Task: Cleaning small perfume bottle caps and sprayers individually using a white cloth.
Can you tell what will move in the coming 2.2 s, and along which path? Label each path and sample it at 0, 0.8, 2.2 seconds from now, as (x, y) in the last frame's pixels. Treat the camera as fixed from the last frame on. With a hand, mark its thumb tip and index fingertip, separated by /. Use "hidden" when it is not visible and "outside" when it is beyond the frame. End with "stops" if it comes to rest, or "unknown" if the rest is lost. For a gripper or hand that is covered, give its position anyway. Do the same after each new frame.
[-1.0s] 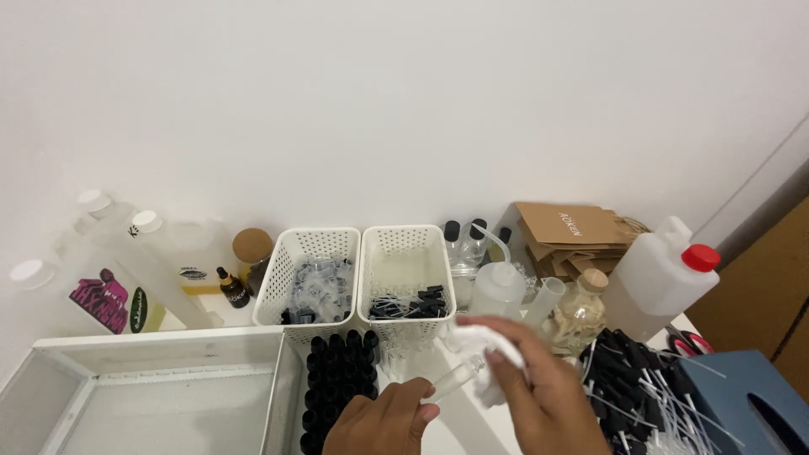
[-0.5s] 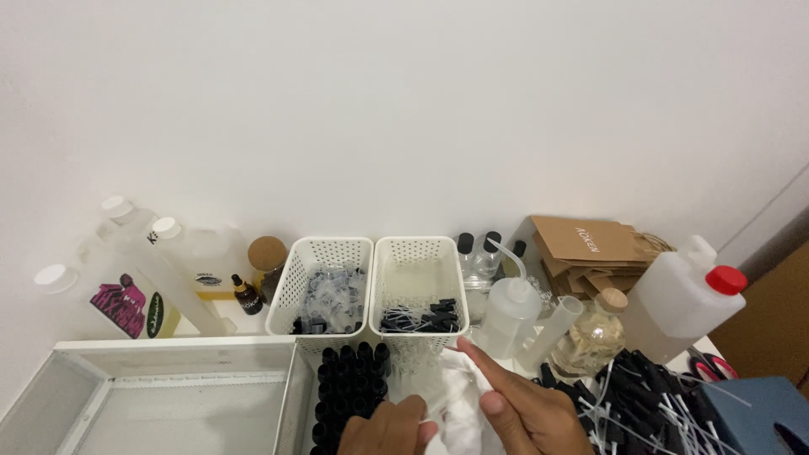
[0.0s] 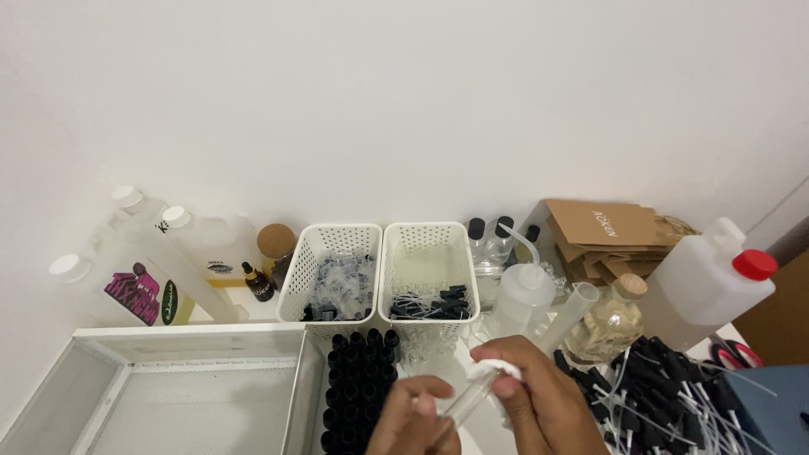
white cloth: (493, 373) (431, 423) (428, 415)
small clear perfume vial: (463, 403) (404, 393) (394, 366)
left hand: (423, 405)/(435, 394) (401, 392)/(423, 391) (414, 391)/(411, 355)
right hand: (500, 374)/(474, 354) (431, 384)/(399, 411) (429, 393)/(403, 377)

